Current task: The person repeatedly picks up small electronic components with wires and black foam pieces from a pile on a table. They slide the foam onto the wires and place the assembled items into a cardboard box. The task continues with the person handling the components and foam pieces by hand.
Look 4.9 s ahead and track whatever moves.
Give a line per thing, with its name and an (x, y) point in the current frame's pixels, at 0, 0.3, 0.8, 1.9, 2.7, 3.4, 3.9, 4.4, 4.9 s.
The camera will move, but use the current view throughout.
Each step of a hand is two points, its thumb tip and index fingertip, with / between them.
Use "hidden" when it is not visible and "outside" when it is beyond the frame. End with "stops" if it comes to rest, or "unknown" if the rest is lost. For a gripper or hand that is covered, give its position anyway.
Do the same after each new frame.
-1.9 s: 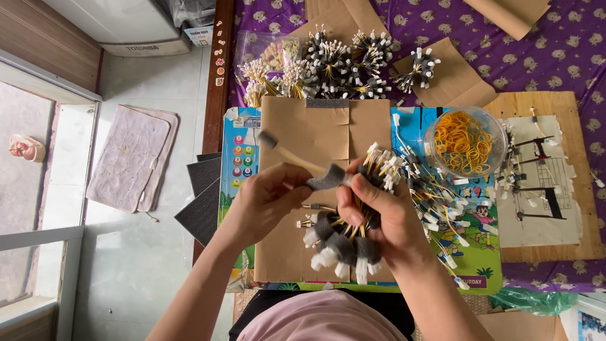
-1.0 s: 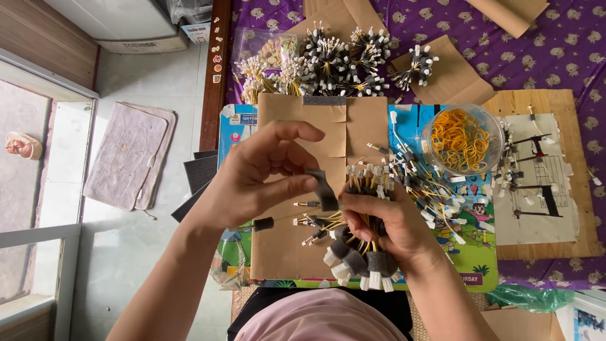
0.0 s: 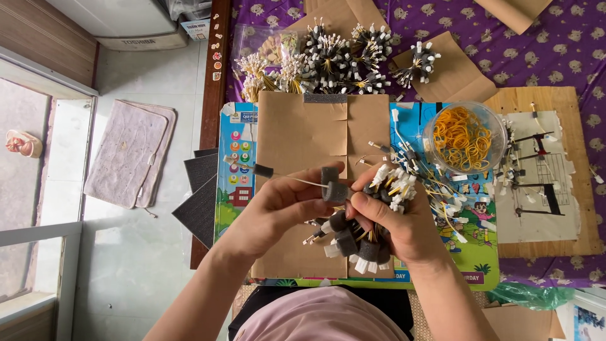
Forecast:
bundle of yellow wires with foam and white connectors: (372, 220) (371, 221) (371, 226) (359, 226) (366, 221) (402, 219) (380, 228) (344, 195) (328, 163)
yellow wire with black sleeve: (295, 180) (295, 169) (291, 190) (280, 175) (342, 199) hidden hidden hidden hidden
black foam strip: (333, 187) (336, 188) (336, 197) (313, 201) hidden hidden hidden hidden hidden
yellow wire with black sleeve: hidden hidden hidden hidden hidden (330, 206) (328, 189) (305, 188) (294, 165)
left hand: (326, 207)/(342, 170) (314, 179)/(334, 187) (339, 200)/(343, 182) (325, 207)/(321, 200) (343, 219)/(332, 226) (325, 208)/(318, 204) (308, 199)/(308, 200) (310, 109)/(301, 102) (320, 80)/(314, 85)
right hand: (354, 199)/(356, 190) (354, 192)/(351, 186) (358, 202)/(354, 194) (344, 192)/(340, 189) (348, 190)/(334, 174) (385, 185)/(387, 184) (357, 198)/(356, 200) (320, 184)/(322, 181) (308, 153)/(314, 117)

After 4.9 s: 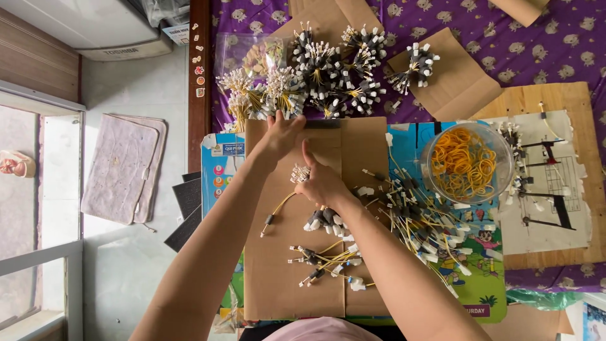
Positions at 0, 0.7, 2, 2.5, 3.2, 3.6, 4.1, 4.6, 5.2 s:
bundle of yellow wires with foam and white connectors: (317, 201) (329, 233) (310, 315) (309, 313) outside outside outside (349, 339) outside
yellow wire with black sleeve: (280, 206) hidden (244, 244) (247, 238) (241, 315) outside (261, 299) (280, 248) (246, 290)
black foam strip: (320, 124) (279, 235) (267, 293) (267, 289) (283, 293) (282, 327) outside (317, 302) (304, 319)
left hand: (303, 113)/(298, 113) (292, 215)/(295, 164) (269, 291)/(251, 277) (274, 280)/(252, 268) (272, 266)/(276, 242) (261, 304)/(268, 288) outside (295, 337)/(310, 322) outside/(314, 296)
right hand: (295, 193)/(301, 149) (315, 199)/(314, 208) (288, 290)/(297, 282) (279, 291)/(288, 286) (319, 308)/(309, 296) (315, 326)/(309, 314) (325, 302)/(340, 324) (344, 293)/(350, 293) (334, 315)/(338, 297)

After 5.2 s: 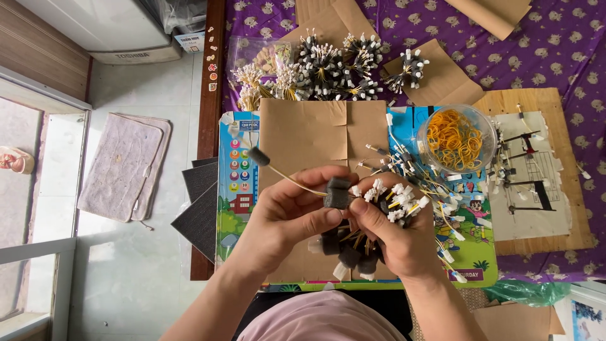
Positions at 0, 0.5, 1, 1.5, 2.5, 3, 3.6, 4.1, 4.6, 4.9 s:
bundle of yellow wires with foam and white connectors: (369, 227) (366, 234) (364, 229) (346, 257) (322, 237) (360, 232) (427, 202) (521, 220) (518, 197) (493, 198)
yellow wire with black sleeve: (289, 178) (272, 188) (331, 220) hidden hidden hidden hidden hidden hidden hidden
black foam strip: (338, 193) (320, 195) (317, 215) hidden hidden hidden hidden hidden hidden hidden
yellow rubber band: hidden hidden hidden hidden hidden hidden hidden hidden (456, 133) (483, 167)
left hand: (339, 217)/(346, 175) (326, 204)/(327, 193) (338, 231)/(306, 254) (393, 251)/(384, 175) (356, 193)/(327, 177) (390, 196)/(380, 177) (465, 157)/(456, 144) (461, 132)/(451, 142) (450, 137)/(437, 138) (483, 165)/(463, 170)
right hand: (358, 204)/(360, 193) (353, 193)/(345, 191) (373, 181)/(347, 168) (365, 188)/(348, 156) (333, 217)/(335, 243) (337, 241)/(335, 220) (422, 213)/(410, 227) (527, 222)/(510, 217) (526, 198)/(510, 193) (503, 197)/(501, 205)

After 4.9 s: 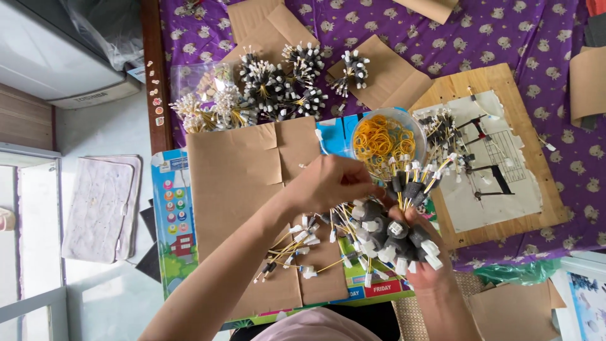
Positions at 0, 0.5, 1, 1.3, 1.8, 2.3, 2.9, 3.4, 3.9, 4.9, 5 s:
bundle of yellow wires with foam and white connectors: (402, 216) (336, 298) outside (307, 305) (305, 298) (279, 314) (287, 275) (263, 285) (233, 272) (239, 238) (240, 234)
yellow rubber band: (379, 189) (278, 248) (274, 288) (272, 319) (255, 327) (264, 315) (291, 269) hidden hidden (244, 233) (245, 230)
left hand: (377, 188)/(361, 195) (264, 228)/(265, 236) (286, 277)/(274, 285) (248, 336)/(262, 336) (227, 319)/(252, 332) (238, 333)/(246, 334) (208, 339)/outside (229, 220)/(222, 226) (211, 190)/(219, 203) (227, 234)/(180, 184) (231, 230)/(197, 191)
right hand: (413, 213)/(408, 223) (343, 308)/(342, 324) outside (311, 307)/(306, 318) (313, 308)/(308, 298) (280, 314)/(285, 326) (288, 280)/(283, 279) (271, 300)/(279, 300) (242, 287)/(239, 261) (230, 231)/(231, 252) (228, 231)/(228, 253)

